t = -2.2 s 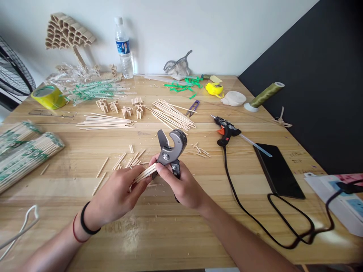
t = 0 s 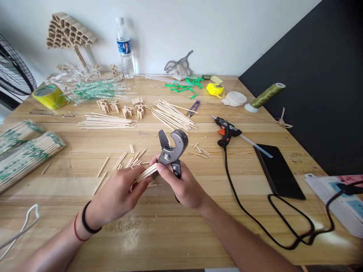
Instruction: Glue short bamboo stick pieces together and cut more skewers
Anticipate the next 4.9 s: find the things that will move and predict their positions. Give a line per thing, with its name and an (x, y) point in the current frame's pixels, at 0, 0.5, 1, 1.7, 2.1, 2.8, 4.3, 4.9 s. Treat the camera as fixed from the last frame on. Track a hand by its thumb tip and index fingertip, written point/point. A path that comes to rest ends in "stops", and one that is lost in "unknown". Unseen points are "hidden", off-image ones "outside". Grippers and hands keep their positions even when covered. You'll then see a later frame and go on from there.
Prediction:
gray pipe cutter with black handles: (170, 155) (171, 154) (171, 154) (170, 155) (170, 154) (170, 156) (177, 161) (179, 162)

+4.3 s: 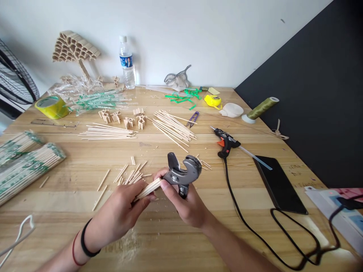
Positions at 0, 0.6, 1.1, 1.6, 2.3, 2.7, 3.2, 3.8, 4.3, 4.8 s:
gray pipe cutter with black handles: (179, 177) (181, 178) (184, 176) (188, 173) (181, 178) (188, 172) (196, 161) (157, 189) (153, 190) (154, 189)
small bunch of bamboo sticks: (148, 190) (151, 186) (151, 182) (150, 183) (146, 176) (143, 171) (140, 167) (134, 164) stops
short bamboo stick: hidden hidden hidden hidden (150, 172) (150, 177) (166, 160) (171, 161) stops
left hand: (150, 194)/(146, 203) (150, 191)/(146, 204) (150, 189)/(146, 202) (148, 188)/(144, 202) (146, 183)/(141, 196) (146, 180)/(143, 191) (140, 174)/(144, 176) (135, 172)/(137, 176) (136, 175)/(142, 171) (134, 173)/(140, 173)
right hand: (160, 180)/(154, 183) (158, 185)/(156, 184) (161, 180)/(159, 179) (162, 177)/(161, 177) (162, 178)/(160, 176) (164, 174)/(164, 181) (178, 164)/(173, 170) (155, 195)/(143, 211) (151, 196)/(143, 214) (153, 192)/(144, 211)

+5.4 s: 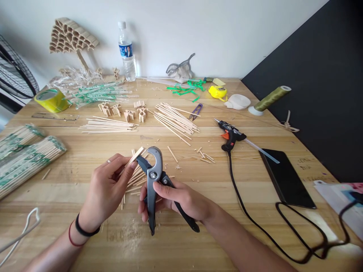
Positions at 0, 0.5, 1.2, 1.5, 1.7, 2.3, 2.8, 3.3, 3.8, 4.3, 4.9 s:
left hand: (134, 164)/(136, 171) (134, 165)/(141, 166) (135, 165)/(138, 171) (135, 164)/(137, 171) (135, 163)/(135, 171) (134, 164)/(138, 168) (135, 165)/(138, 165) (138, 167)/(137, 163) (139, 166)/(135, 168) (140, 167)/(138, 164) (140, 166)/(142, 162)

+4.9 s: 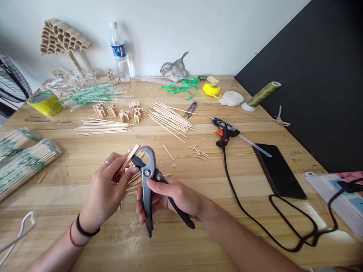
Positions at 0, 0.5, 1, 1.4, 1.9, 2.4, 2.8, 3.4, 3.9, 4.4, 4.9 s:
gray pipe cutter with black handles: (149, 178) (148, 179) (148, 177) (152, 173) (163, 161) (169, 163) stops
small bunch of bamboo sticks: (130, 156) (128, 159) (125, 161) (124, 157) (131, 169) (141, 176) (142, 176) (146, 175) (147, 176) (147, 176) (144, 177)
left hand: (135, 165)/(137, 162) (133, 166)/(132, 170) (133, 166)/(127, 174) (127, 160)/(123, 173) (135, 170)/(130, 183) (141, 178)/(144, 187) (142, 179)/(146, 183) (144, 177)/(147, 184) (144, 178)/(147, 187) (144, 179)/(149, 184) (145, 180)/(150, 182)
right hand: (148, 178)/(140, 199) (148, 178)/(139, 200) (149, 178)/(138, 200) (150, 174)/(139, 192) (155, 165)/(147, 172) (148, 176)/(148, 175) (147, 177)/(148, 177) (150, 174)/(151, 176) stops

